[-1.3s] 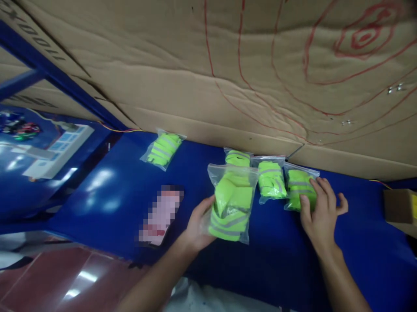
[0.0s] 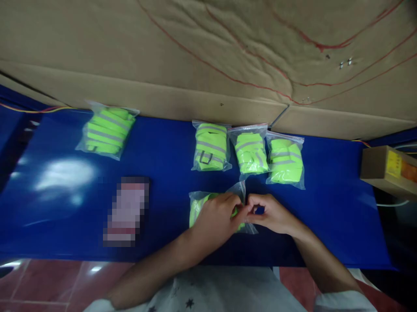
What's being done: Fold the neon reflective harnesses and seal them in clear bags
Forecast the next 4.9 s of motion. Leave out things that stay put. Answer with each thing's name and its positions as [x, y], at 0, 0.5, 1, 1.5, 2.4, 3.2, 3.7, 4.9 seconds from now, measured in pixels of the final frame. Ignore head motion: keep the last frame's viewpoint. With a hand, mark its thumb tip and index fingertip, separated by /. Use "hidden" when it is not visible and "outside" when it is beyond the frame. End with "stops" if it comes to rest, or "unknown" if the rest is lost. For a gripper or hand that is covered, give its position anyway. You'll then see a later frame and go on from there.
clear zip bag: [222, 211] [219, 214] [215, 215] [216, 217] [225, 206] [232, 210] [236, 212] [163, 142]
neon reflective harness: [216, 211] [215, 214] [212, 215] [213, 215] [223, 207] [227, 211] [231, 211] [264, 175]
left hand: [248, 206]/[237, 213] [242, 208]/[239, 213] [242, 212]/[239, 216] [237, 212]/[236, 219] [227, 225]/[225, 191] [225, 224]/[229, 207] [223, 219]/[235, 215] [155, 164]/[125, 143]
right hand: [240, 220]/[251, 217] [243, 212]/[245, 217] [241, 209]/[245, 208] [242, 213]/[245, 216] [247, 206]/[243, 200] [241, 221]/[242, 204] [235, 224]/[236, 213] [280, 182]/[286, 186]

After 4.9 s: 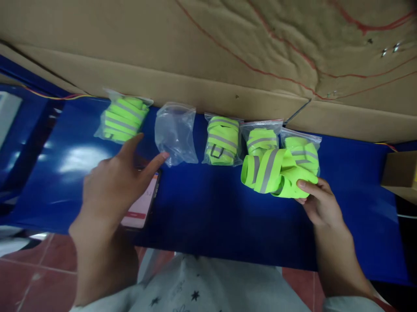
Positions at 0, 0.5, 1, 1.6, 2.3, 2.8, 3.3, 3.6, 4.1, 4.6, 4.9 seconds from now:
neon reflective harness: [277, 173] [269, 179] [268, 176] [233, 194] [241, 208] [252, 205] [224, 211] [232, 207] [232, 210] [231, 209] [231, 207]
left hand: [168, 154]/[140, 132] [203, 149]/[194, 131] [231, 189]/[233, 175] [238, 211]/[212, 166] [222, 217]/[226, 198] [223, 220]/[229, 196] [240, 225]/[240, 196] [241, 225]/[238, 194] [220, 220]/[232, 204] [241, 224]/[252, 207] [237, 223]/[251, 209]
right hand: [294, 182]/[299, 187] [284, 187]/[289, 189] [280, 191]/[282, 179] [246, 219]/[243, 194] [268, 199]/[263, 194] [258, 209]/[260, 186] [245, 225]/[243, 203] [293, 209]/[302, 186] [294, 212]/[301, 195] [289, 219]/[292, 199] [352, 234]/[362, 216]

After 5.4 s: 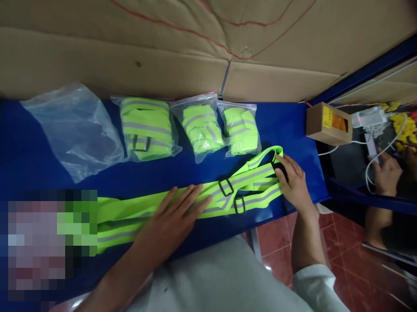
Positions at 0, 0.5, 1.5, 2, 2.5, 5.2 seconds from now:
neon reflective harness: [186, 204] [195, 200] [194, 193] [195, 194] [187, 209] [166, 197]
left hand: [195, 216]/[210, 198] [149, 221]/[161, 201] [146, 208]/[165, 189] [128, 212]/[143, 194] [133, 216]/[121, 173] unknown
right hand: [277, 170]/[277, 156] [289, 168]/[292, 156] [242, 195]/[238, 192] [251, 195]/[243, 194] [218, 214]/[209, 171] [354, 143]/[333, 143]

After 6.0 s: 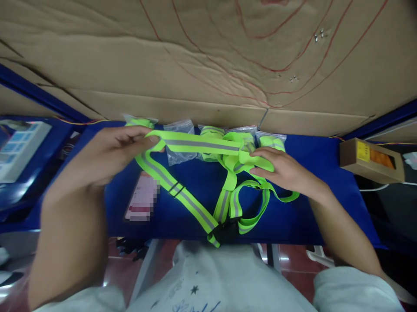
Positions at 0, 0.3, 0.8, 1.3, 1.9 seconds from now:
neon reflective harness: [222, 169] [218, 174] [220, 172] [225, 179] [233, 181]
left hand: [163, 139]/[160, 143] [122, 133]/[131, 134] [120, 140]/[102, 81] [187, 159]/[164, 126] [229, 238]/[228, 222]
right hand: [253, 171]/[250, 158] [256, 167]/[256, 162] [292, 182]/[282, 171] [275, 196]/[268, 193] [233, 236]/[230, 219]

